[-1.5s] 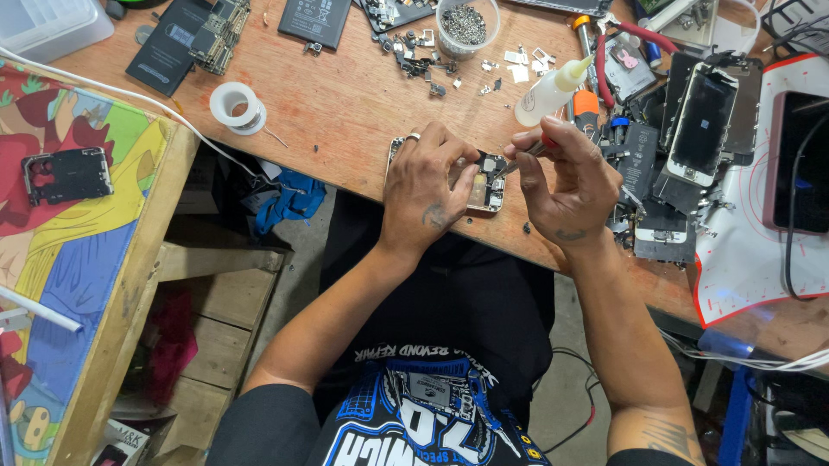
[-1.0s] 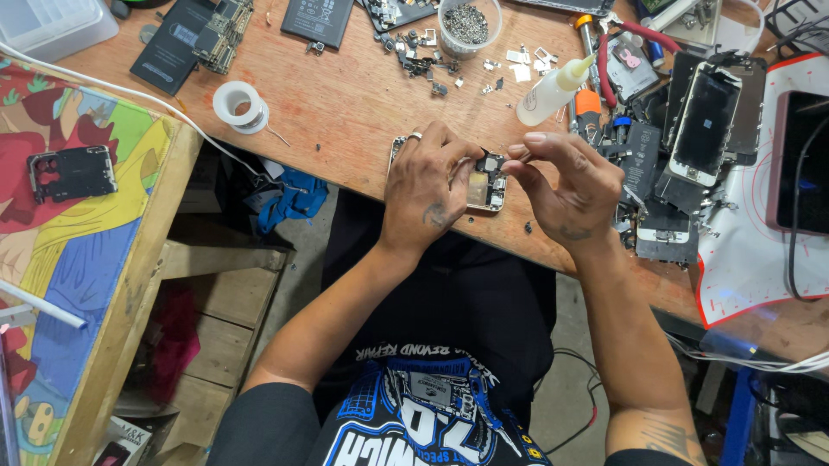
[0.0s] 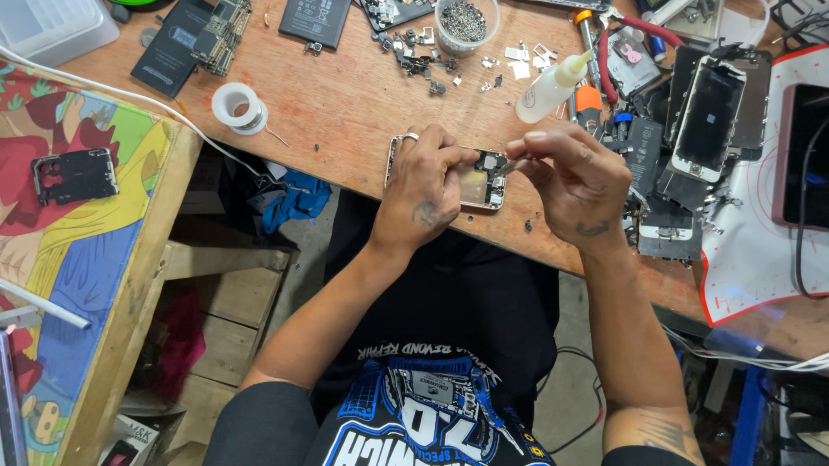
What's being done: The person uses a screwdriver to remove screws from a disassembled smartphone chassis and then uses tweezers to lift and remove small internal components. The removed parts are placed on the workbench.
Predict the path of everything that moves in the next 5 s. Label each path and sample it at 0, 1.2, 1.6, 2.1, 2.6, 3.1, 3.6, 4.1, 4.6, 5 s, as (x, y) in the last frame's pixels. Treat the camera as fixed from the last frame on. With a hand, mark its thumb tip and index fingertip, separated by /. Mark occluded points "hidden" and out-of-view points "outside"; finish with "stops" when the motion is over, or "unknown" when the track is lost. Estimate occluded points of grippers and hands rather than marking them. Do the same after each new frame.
red-capped precision screwdriver: (518, 163) (516, 163) (519, 159) (518, 157) (519, 155) (528, 152) (540, 144) (529, 136) (534, 134) (540, 118)
left hand: (452, 173)/(475, 157) (458, 170)/(468, 163) (470, 171)/(467, 165) (469, 171)/(464, 168) (471, 173)/(466, 173) (471, 176)/(468, 167) (476, 152)/(475, 145) (474, 153)/(469, 153) stops
right hand: (515, 156)/(522, 134) (507, 169)/(519, 139) (507, 169)/(521, 131) (517, 165)/(527, 131) (511, 160)/(528, 121) (528, 154)/(549, 113) (539, 145)/(567, 104) (530, 140)/(553, 106) (538, 137)/(565, 102) (534, 122)/(576, 78)

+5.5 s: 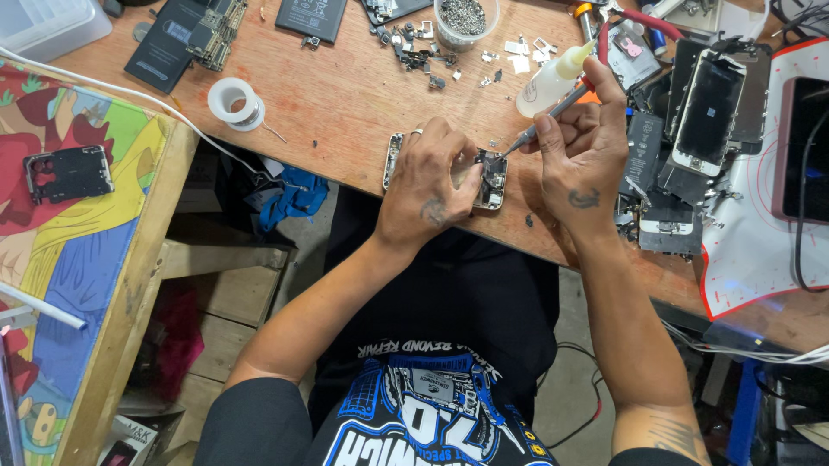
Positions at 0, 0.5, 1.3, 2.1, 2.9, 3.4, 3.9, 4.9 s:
red-capped precision screwdriver: (551, 114) (550, 118) (592, 111) (706, 114) (592, 135) (594, 126) (592, 126) (600, 123)
small black phone module: (491, 163) (490, 166) (493, 147) (564, 162) stops
left hand: (478, 171)/(469, 158) (473, 177)/(486, 157) (482, 149)/(479, 141) (567, 144)/(557, 142) (484, 160)/(483, 155) (502, 171)/(504, 179) (515, 176)/(504, 173) (468, 7)/outside
right hand: (541, 115)/(588, 67) (542, 113)/(591, 67) (592, 108)/(668, 69) (721, 106)/(816, 92) (588, 129)/(677, 82) (583, 122)/(665, 77) (579, 122)/(660, 73) (587, 115)/(670, 71)

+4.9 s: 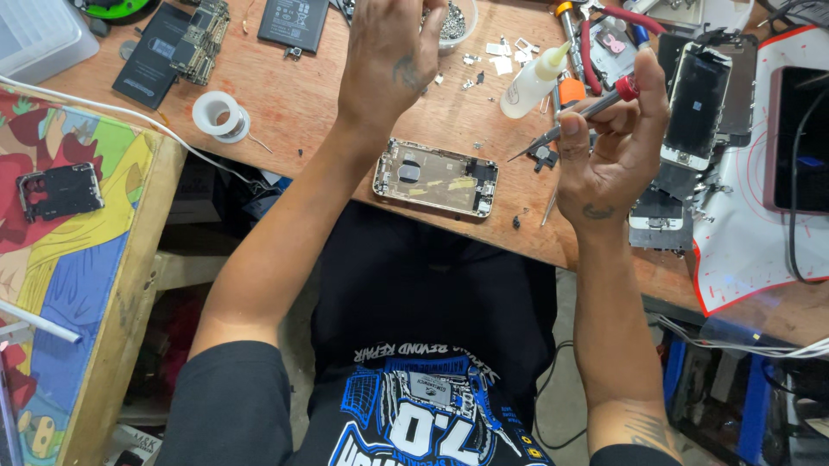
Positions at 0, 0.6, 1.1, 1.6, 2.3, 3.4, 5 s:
left hand: (438, 11)/(433, 2) (456, 72)/(450, 74) (448, 65)/(446, 80) (451, 47)/(442, 58) (458, 51)/(446, 73) (481, 193)/(481, 182) outside
right hand: (563, 112)/(643, 64) (557, 114)/(630, 64) (553, 113)/(624, 64) (557, 114)/(629, 63) (554, 113)/(620, 64) stops

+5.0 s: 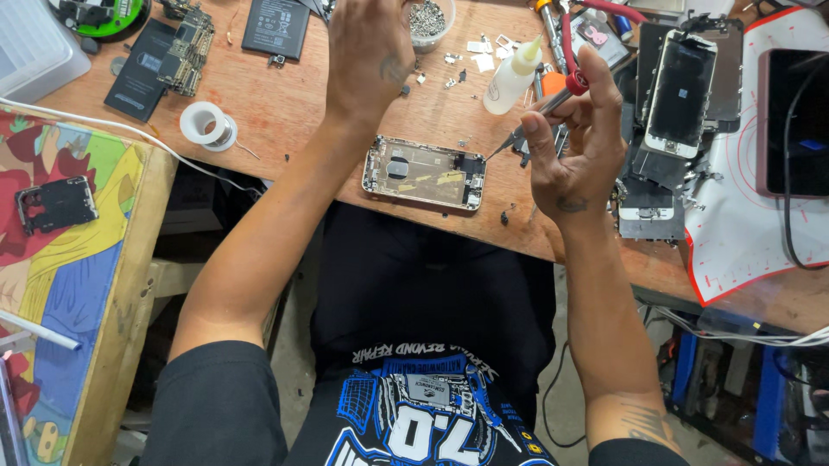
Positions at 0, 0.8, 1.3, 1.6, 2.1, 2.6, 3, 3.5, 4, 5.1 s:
red-capped precision screwdriver: (539, 116) (500, 155) (492, 168) (488, 184) (480, 188) (472, 196) (477, 190) (464, 195) (466, 193) (480, 187)
left hand: (412, 3)/outside (471, 219)/(451, 183) (465, 226)/(460, 186) (451, 226)/(458, 185) (448, 217)/(458, 189) (444, 214)/(458, 191) (446, 214)/(457, 190) (446, 216)/(456, 190) (458, 221)/(457, 193) (457, 229)/(452, 198)
right hand: (525, 117)/(588, 62) (488, 159)/(520, 107) (480, 172)/(510, 123) (475, 188)/(503, 143) (465, 194)/(488, 153) (467, 211)/(476, 174) (479, 207)/(491, 166) (452, 205)/(464, 174) (458, 198)/(466, 169) (467, 201)/(491, 154)

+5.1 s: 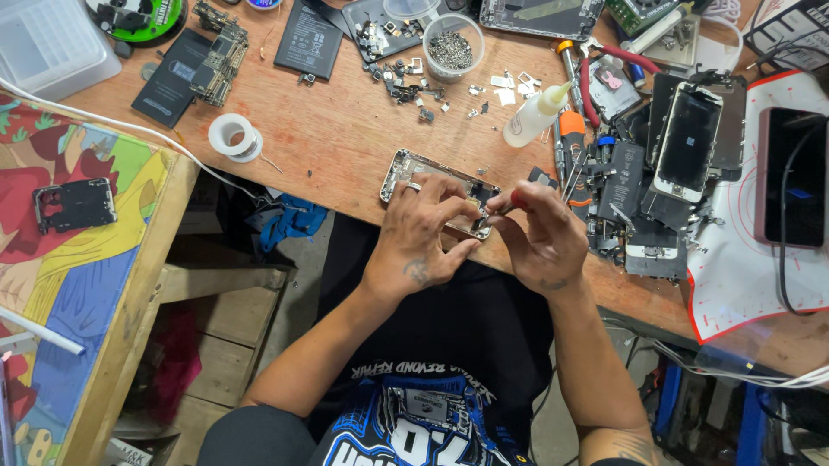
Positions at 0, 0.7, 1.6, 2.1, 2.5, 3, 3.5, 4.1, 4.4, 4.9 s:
red-capped precision screwdriver: (504, 210) (523, 202) (516, 211) (521, 210) (519, 213) (518, 217) (517, 213) (514, 213) (511, 216) (504, 221)
left hand: (474, 248)/(473, 218) (477, 245)/(473, 217) (475, 244)/(471, 216) (474, 245)/(472, 216) (476, 244)/(474, 214) (477, 242)/(482, 195) (479, 237)/(484, 210) (477, 238)/(473, 212) (475, 237)/(477, 211) (469, 238)/(478, 206)
right hand: (489, 222)/(520, 179) (505, 215)/(548, 177) (502, 221)/(535, 188) (505, 219)/(542, 188) (508, 219)/(544, 189) (503, 223)/(533, 198) (506, 217)/(536, 192) (503, 219)/(530, 192) (495, 222)/(523, 198) (495, 234)/(515, 207)

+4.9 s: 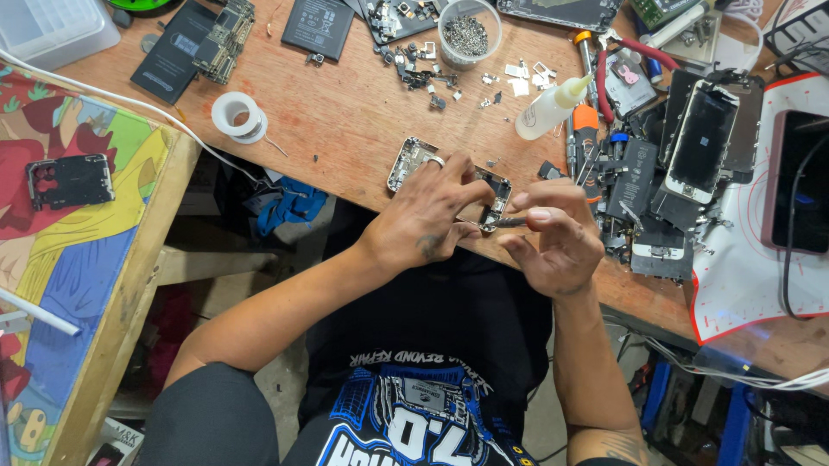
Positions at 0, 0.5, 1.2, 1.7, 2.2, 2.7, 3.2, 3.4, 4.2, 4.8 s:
red-capped precision screwdriver: (516, 221) (523, 213) (524, 204) (532, 200) (540, 191) (537, 191) (522, 193) (519, 198) (526, 200) (534, 189)
right hand: (505, 234)/(529, 208) (524, 214)/(546, 185) (526, 210)/(558, 177) (521, 209)/(565, 173) (528, 198)/(575, 167) (522, 201)/(571, 168) (515, 205)/(536, 177) (522, 198)/(537, 178) (518, 207)/(556, 179) (535, 197)/(568, 170)

